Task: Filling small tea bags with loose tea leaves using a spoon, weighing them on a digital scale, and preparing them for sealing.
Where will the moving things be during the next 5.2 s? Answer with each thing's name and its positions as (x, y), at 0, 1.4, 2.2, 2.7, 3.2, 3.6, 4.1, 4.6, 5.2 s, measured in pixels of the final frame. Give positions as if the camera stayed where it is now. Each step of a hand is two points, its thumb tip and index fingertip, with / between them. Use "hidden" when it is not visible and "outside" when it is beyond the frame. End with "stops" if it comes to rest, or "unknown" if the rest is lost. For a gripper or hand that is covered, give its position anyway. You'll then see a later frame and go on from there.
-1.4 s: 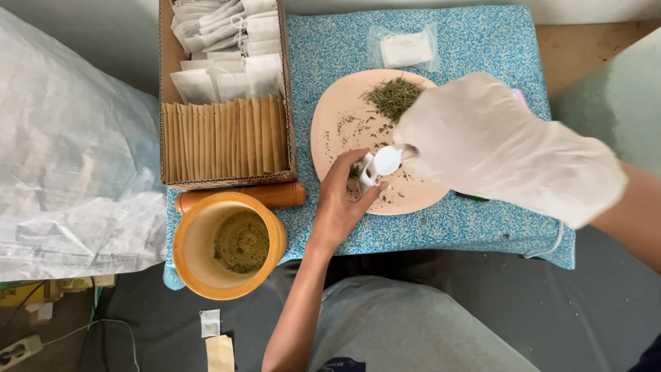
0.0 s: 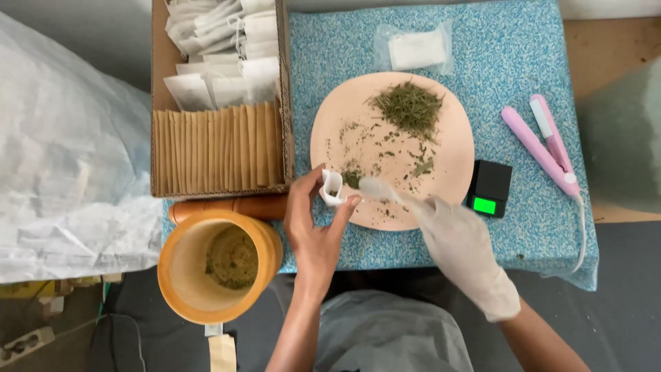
white plastic spoon: (387, 193) (415, 166) (383, 201) (375, 201) (372, 203) (388, 193) (400, 196) (394, 190) (368, 186)
white tea bag: (332, 188) (339, 185) (342, 182) (341, 182) (342, 174) (339, 189) (344, 191) (346, 197) (342, 202)
left hand: (358, 200)/(320, 169) (362, 193)/(338, 161) (364, 189)/(344, 160) (363, 185)/(342, 160) (365, 178)/(343, 154) (363, 193)/(341, 161) (366, 202)/(346, 164) (363, 206)/(349, 170) (363, 211)/(339, 171)
right hand: (423, 211)/(407, 204) (436, 187)/(425, 169) (408, 225)/(395, 207) (397, 222)/(382, 205) (391, 215)/(381, 204) (406, 205)/(396, 197) (444, 212)/(414, 194) (430, 194)/(406, 184) (407, 189)/(424, 206)

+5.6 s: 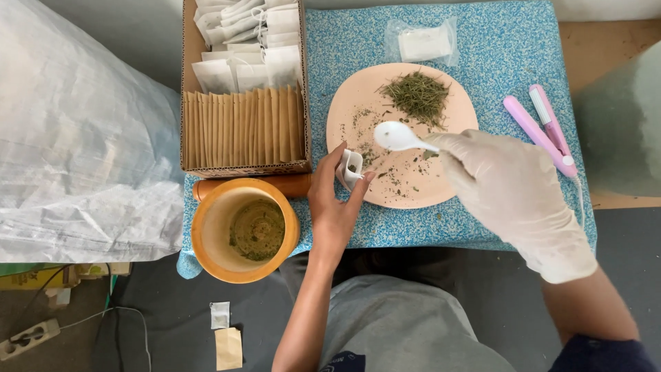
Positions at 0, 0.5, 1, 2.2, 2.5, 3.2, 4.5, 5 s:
white plastic spoon: (415, 143) (388, 167) (401, 135) (476, 155) (426, 160) (402, 139) (407, 157) (380, 150)
left hand: (370, 174)/(348, 145) (364, 179)/(333, 149) (371, 174)/(348, 143) (375, 177)/(352, 144) (373, 176)/(348, 143) (377, 168)/(352, 137) (373, 160)/(348, 130) (370, 161)/(342, 131)
right hand: (450, 154)/(431, 141) (412, 183)/(399, 172) (424, 154)/(415, 136) (501, 177)/(490, 159) (452, 183)/(445, 178) (422, 153)/(409, 138) (422, 176)/(417, 175) (409, 158)/(392, 150)

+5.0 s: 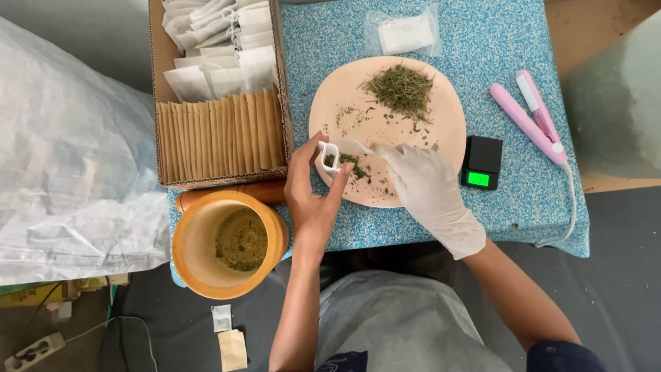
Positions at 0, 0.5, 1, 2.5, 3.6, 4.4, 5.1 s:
white plastic spoon: (364, 151) (374, 160) (391, 160) (390, 161) (394, 171) (389, 151) (431, 126)
white tea bag: (328, 161) (329, 164) (336, 165) (330, 165) (339, 162) (356, 166) (367, 165)
left hand: (352, 164)/(321, 135) (352, 168)/(323, 137) (360, 171)/(333, 141) (356, 167)/(328, 144) (365, 158)/(340, 137) (386, 176)/(351, 136) (351, 155)/(349, 135)
right hand: (393, 157)/(375, 150) (405, 165)/(393, 161) (415, 176)/(408, 172) (411, 175)/(398, 168) (416, 190)/(408, 181) (412, 150)/(422, 170) (458, 138)/(447, 126)

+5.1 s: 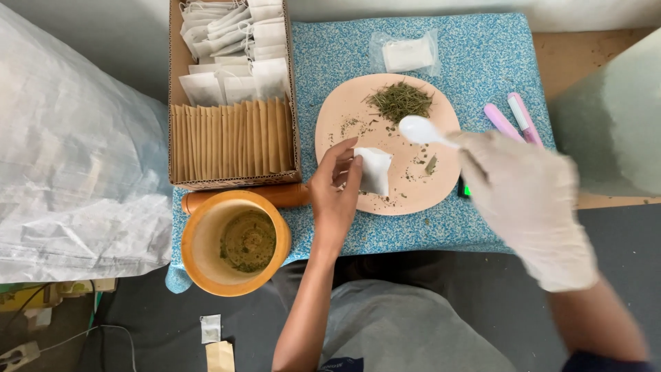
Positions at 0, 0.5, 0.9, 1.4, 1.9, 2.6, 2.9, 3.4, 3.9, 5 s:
white plastic spoon: (434, 136) (395, 171) stops
white tea bag: (373, 172) (420, 195) (456, 201) (510, 152) (496, 156) (490, 157) (488, 158) (488, 158) (486, 161) (517, 163)
left hand: (359, 161)/(357, 142) (412, 194)/(408, 165) (467, 218)/(451, 184) (504, 168)/(499, 149) (499, 144)/(493, 146) (487, 146)/(478, 127) (489, 136)/(477, 123) (483, 143)/(466, 132) (478, 140)/(470, 140) (519, 143)/(525, 138)
right hand: (460, 147)/(449, 136) (424, 187)/(426, 180) (460, 188)/(464, 192) (527, 160)/(524, 114) (505, 160)/(510, 151) (500, 164)/(511, 151) (514, 167)/(520, 154) (499, 173)/(509, 157) (486, 187)/(504, 160) (514, 168)/(523, 165)

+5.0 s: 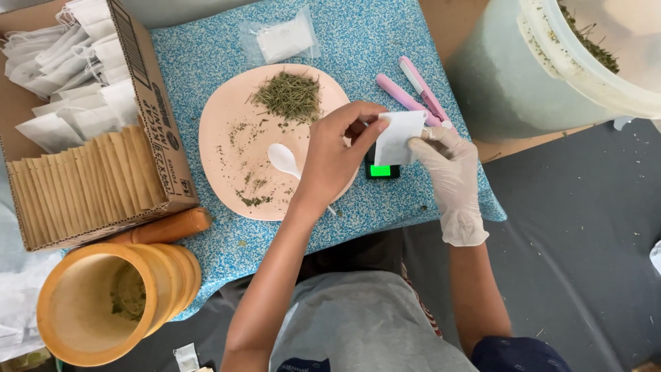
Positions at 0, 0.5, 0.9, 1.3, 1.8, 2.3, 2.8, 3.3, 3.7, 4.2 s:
white tea bag: (398, 137) (388, 130) (387, 129) (385, 131) (381, 139) (381, 139) (381, 139) (392, 123) (87, 80) (35, 93)
left hand: (385, 119)/(389, 113) (374, 111)/(378, 101) (374, 109)/(376, 99) (373, 111)/(374, 101) (366, 120)/(364, 111) (368, 108)/(365, 105) (369, 111)/(360, 111) (378, 123)/(373, 121) (93, 67)/(21, 101) (35, 119)/(15, 123)
right hand: (407, 140)/(416, 134) (398, 131)/(408, 117) (399, 131)/(411, 114) (399, 137)/(411, 117) (396, 142)/(404, 123) (417, 131)/(420, 114) (419, 133)/(419, 116) (376, 164)/(403, 88) (100, 74)/(102, 58) (53, 113)/(31, 79)

